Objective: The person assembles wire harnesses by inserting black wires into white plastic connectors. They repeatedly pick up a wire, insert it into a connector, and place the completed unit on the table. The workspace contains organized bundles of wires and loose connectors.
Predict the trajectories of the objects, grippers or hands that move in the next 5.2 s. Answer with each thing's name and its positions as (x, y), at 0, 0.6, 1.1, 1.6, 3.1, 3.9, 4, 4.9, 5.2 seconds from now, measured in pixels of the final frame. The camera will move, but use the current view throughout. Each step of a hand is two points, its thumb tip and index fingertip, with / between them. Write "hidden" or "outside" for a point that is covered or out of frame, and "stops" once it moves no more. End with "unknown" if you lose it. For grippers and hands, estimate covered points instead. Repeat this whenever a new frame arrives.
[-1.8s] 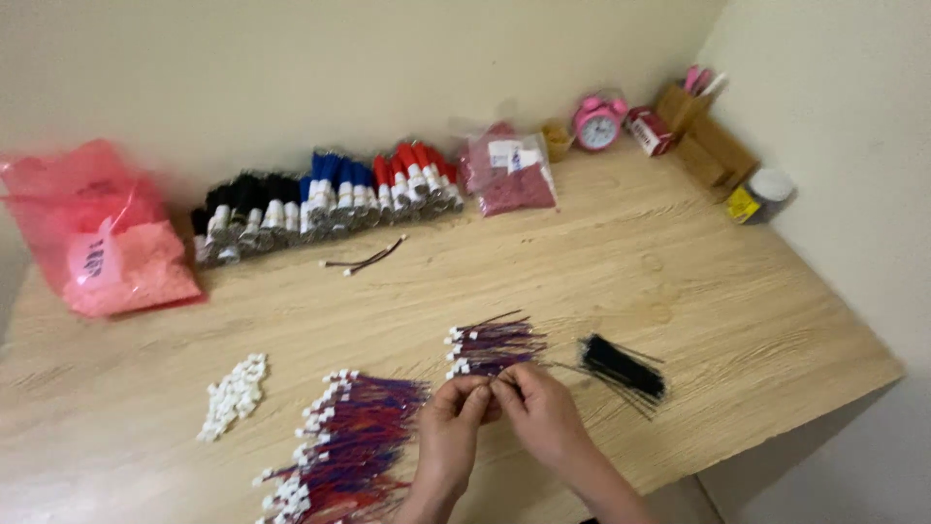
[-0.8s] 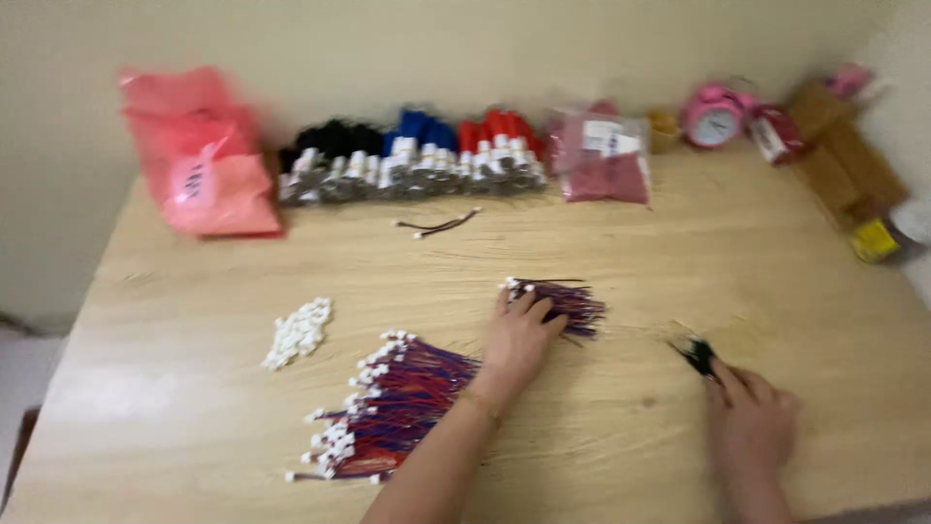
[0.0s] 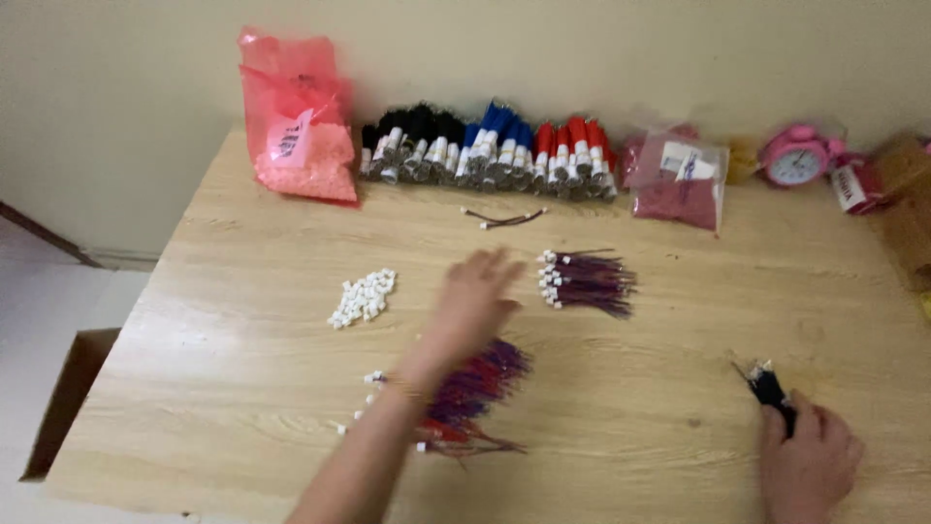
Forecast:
large pile of red and blue wires with connectors: (458, 396) (446, 386) (441, 391) (516, 400) (518, 425) (536, 439) stops
left hand: (517, 304)/(527, 263) (434, 464)/(413, 393) (428, 443)/(391, 385) (485, 452)/(471, 404) (449, 423)/(454, 408) (548, 399)/(553, 392) (549, 400)/(552, 400) (529, 405)/(539, 392) (528, 403)/(536, 395)
right hand: (773, 410)/(799, 396) (494, 379)/(516, 344) (471, 384)/(481, 347) (549, 391)/(550, 362) (581, 393)/(580, 385) (566, 409)/(562, 402) (564, 411)/(560, 403) (563, 408)/(562, 412) (554, 412)/(555, 413)

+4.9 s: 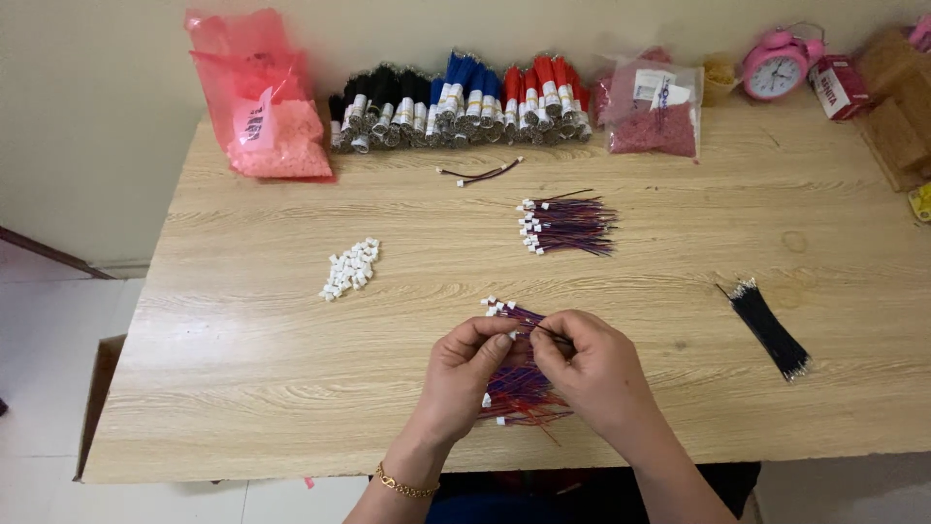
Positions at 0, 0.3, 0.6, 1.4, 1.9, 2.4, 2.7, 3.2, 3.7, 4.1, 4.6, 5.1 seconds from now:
wire harness with white connector: (529, 335) (528, 335) (525, 337) (565, 294) stops
wire harness with white connector: hidden hidden hidden hidden (527, 313) (529, 325) (527, 326) (534, 328) (544, 318) (565, 286) (572, 278) (588, 278)
left hand: (508, 340)/(517, 327) (509, 339)/(516, 331) (509, 344)/(518, 336) (508, 304)/(508, 289) (513, 323)/(514, 308) (515, 328)/(521, 314) (515, 328)/(521, 314) (521, 329)/(527, 317) (534, 324)/(541, 311) (494, 301)/(494, 286) (503, 317)/(505, 308) (497, 323)/(510, 309)
right hand: (539, 338)/(539, 342) (532, 343)/(534, 344) (529, 344)/(532, 343) (570, 269)/(567, 265) (554, 318)/(550, 313) (541, 330)/(538, 333) (536, 330)/(540, 335) (537, 330)/(542, 336) (544, 321)/(548, 326) (561, 281)/(565, 281) (566, 287)/(578, 281) (748, 301)/(780, 300)

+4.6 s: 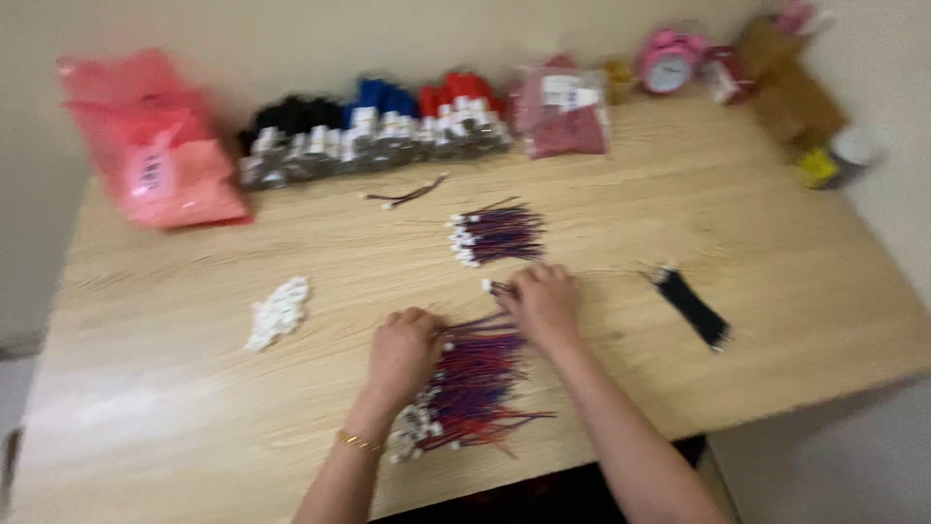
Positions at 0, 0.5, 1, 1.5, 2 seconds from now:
a few loose black wires: hidden hidden hidden (681, 283) (684, 252)
left hand: (443, 338)/(444, 328) (436, 346)/(449, 330) (439, 340)/(439, 331) (439, 336)/(426, 321) (431, 327)/(421, 303)
right hand: (501, 298)/(512, 290) (668, 285)/(696, 279) (704, 284)/(704, 291) (689, 284)/(696, 292) (686, 255)/(678, 257)

